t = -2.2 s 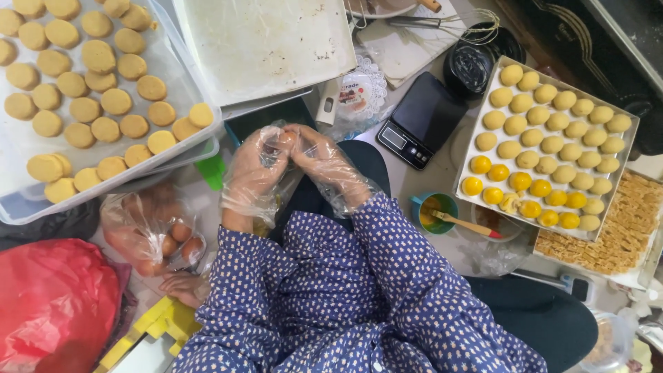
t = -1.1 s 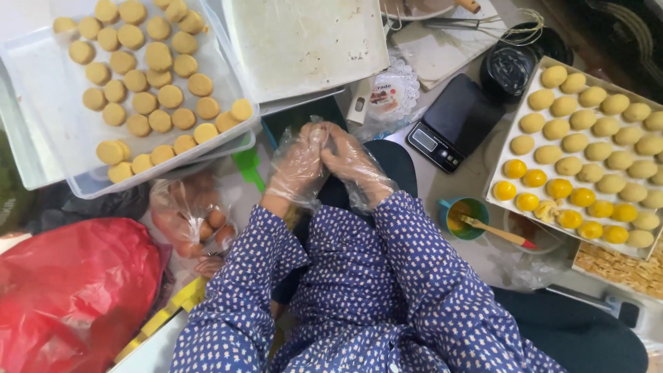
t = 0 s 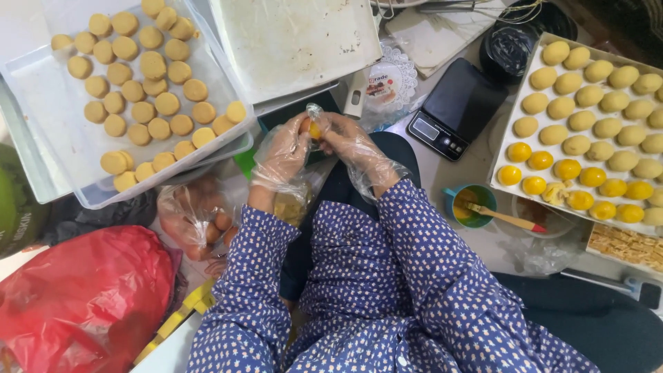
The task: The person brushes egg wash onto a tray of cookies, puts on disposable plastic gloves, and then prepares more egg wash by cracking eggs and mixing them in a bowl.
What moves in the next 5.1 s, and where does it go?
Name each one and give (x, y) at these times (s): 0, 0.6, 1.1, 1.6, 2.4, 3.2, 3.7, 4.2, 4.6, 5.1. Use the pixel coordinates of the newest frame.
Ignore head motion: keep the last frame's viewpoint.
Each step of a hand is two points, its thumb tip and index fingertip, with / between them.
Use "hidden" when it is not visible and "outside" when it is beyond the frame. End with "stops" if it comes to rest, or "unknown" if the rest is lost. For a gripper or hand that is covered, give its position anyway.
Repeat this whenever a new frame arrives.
brown egg / eggshell: (313, 128) (301, 135) (302, 137) (295, 136) (281, 127) (299, 130) stops
left hand: (307, 136)/(308, 116) (302, 138)/(305, 126) (298, 140)/(306, 128) (293, 134)/(293, 122) (278, 128)/(277, 116) (303, 131)/(306, 125) (304, 133)/(306, 127) (308, 130)/(313, 126) (293, 130)/(290, 127) (296, 130)/(292, 115)
right hand: (317, 123)/(312, 123) (305, 139)/(306, 118) (302, 131)/(303, 120) (312, 130)/(309, 115) (321, 129)/(317, 111) (306, 143)/(309, 118) (310, 143)/(304, 119) (312, 139)/(300, 119) (329, 120)/(326, 105) (312, 124)/(313, 114)

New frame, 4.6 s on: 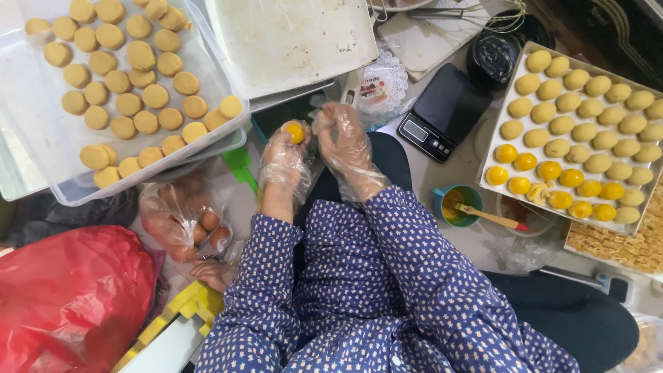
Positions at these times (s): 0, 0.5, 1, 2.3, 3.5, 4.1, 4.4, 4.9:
brown egg / eggshell: (294, 133) (296, 128) (282, 133) (314, 138) (253, 159) (214, 169) (213, 167) (181, 171)
left hand: (287, 131)/(284, 128) (292, 131)/(288, 116) (279, 135)/(274, 122) (312, 137)/(308, 122) (255, 167)/(250, 159) (215, 178)/(205, 168) (210, 177)/(202, 168) (168, 180)/(159, 176)
right hand: (327, 122)/(324, 106) (309, 125)/(310, 116) (333, 111)/(326, 103) (491, 219)/(499, 216) (253, 157)/(260, 145) (220, 168)/(224, 148) (216, 165)/(211, 149) (220, 156)/(218, 141)

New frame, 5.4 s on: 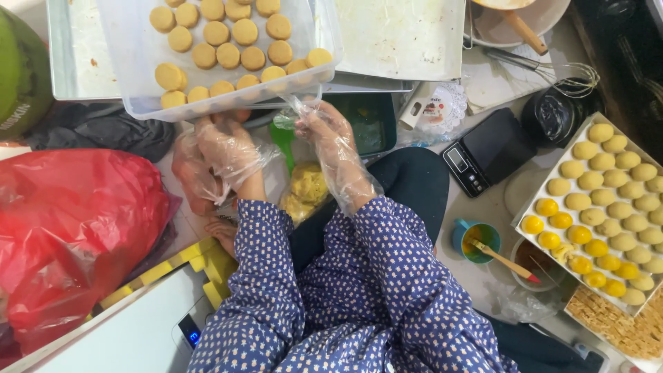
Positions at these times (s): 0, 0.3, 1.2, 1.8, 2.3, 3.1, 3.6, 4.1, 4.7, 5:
left hand: (225, 113)/(212, 108) (226, 126)/(210, 106) (284, 133)/(271, 121) (289, 141)/(288, 138) (312, 139)/(311, 139) (328, 141)/(329, 138) (361, 155)/(373, 126) (368, 174)/(376, 150) (392, 193)/(397, 176) (383, 256)/(412, 234)
right hand: (303, 115)/(301, 103) (303, 116)/(305, 101) (299, 130)/(296, 119) (316, 164)/(314, 145) (321, 181)/(314, 161) (356, 217)/(375, 185) (353, 194)/(360, 182) (388, 138)/(390, 139) (440, 120)/(435, 126) (446, 118)/(442, 121)

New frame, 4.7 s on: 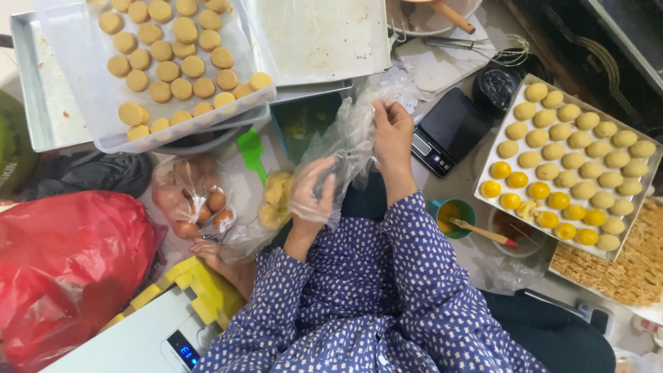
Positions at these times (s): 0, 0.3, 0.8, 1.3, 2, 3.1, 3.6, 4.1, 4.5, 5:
wooden pastry brush with red tip: (484, 232) (484, 232) (484, 232) (484, 232) (484, 232) (484, 232) (484, 232) (486, 231) (494, 240) (493, 243)
left hand: (337, 176)/(339, 159) (334, 233)/(355, 207) (318, 181)/(282, 151) (294, 155)/(278, 148) (204, 175)/(199, 159) (326, 186)/(323, 174) (467, 220)/(452, 183) (446, 209)/(452, 194) (444, 212)/(446, 206) (447, 216)/(444, 214)
right hand: (374, 104)/(371, 110) (379, 101)/(377, 105) (362, 105)/(363, 108) (303, 154)/(287, 143) (296, 175)/(286, 168) (364, 171)/(357, 161) (529, 272)/(529, 262) (507, 243)/(513, 241) (501, 238)/(503, 236) (502, 241)/(503, 237)

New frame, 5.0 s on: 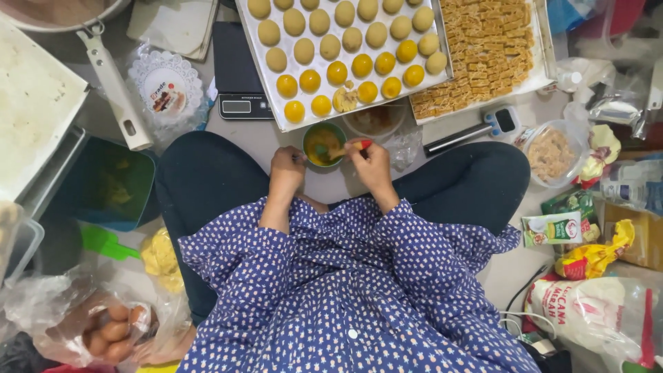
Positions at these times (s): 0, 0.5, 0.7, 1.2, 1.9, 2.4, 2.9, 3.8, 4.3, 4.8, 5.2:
wooden pastry brush with red tip: (349, 149) (356, 143) (358, 144) (357, 143) (355, 142) (359, 142) (358, 151) (369, 144) stops
left hand: (304, 155)/(303, 155) (306, 156)/(305, 156) (305, 156)/(305, 156) (307, 157)/(308, 158) (306, 157)/(306, 158) (308, 157)/(308, 157) (306, 158)/(306, 156) (458, 167)/(461, 162) (584, 12)/outside outside outside
right hand: (349, 144)/(348, 140) (353, 142)/(352, 139) (355, 143)/(353, 139) (356, 143)/(355, 137) (355, 143)/(354, 138) (350, 150)/(356, 143) (360, 148)/(361, 145) (526, 115)/(532, 108) outside outside outside

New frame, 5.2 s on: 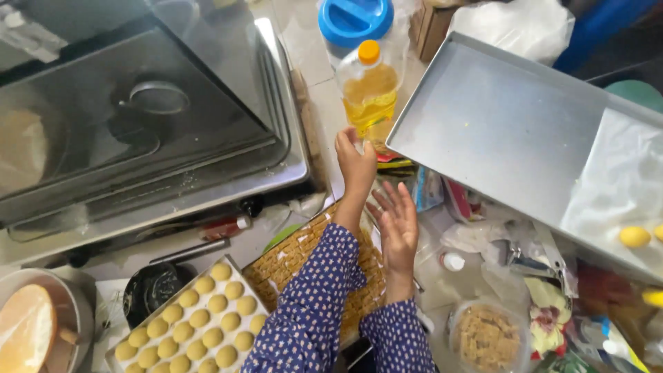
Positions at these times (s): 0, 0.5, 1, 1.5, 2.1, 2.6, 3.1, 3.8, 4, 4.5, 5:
clear bottle of cooking oil: (369, 95) (366, 98) (338, 123) (331, 186) outside outside outside outside outside outside outside
orange bottle cap: (369, 52) (369, 58) (338, 85) (226, 261) outside outside outside outside outside outside outside
left hand: (366, 145)/(353, 129) (375, 107)/(336, 79) (349, 131)/(314, 115) (306, 345)/(228, 280) outside outside outside outside outside outside outside
right hand: (385, 213)/(404, 183) (386, 214)/(396, 186) (390, 222)/(396, 196) (406, 273)/(407, 252) outside outside outside outside outside outside outside

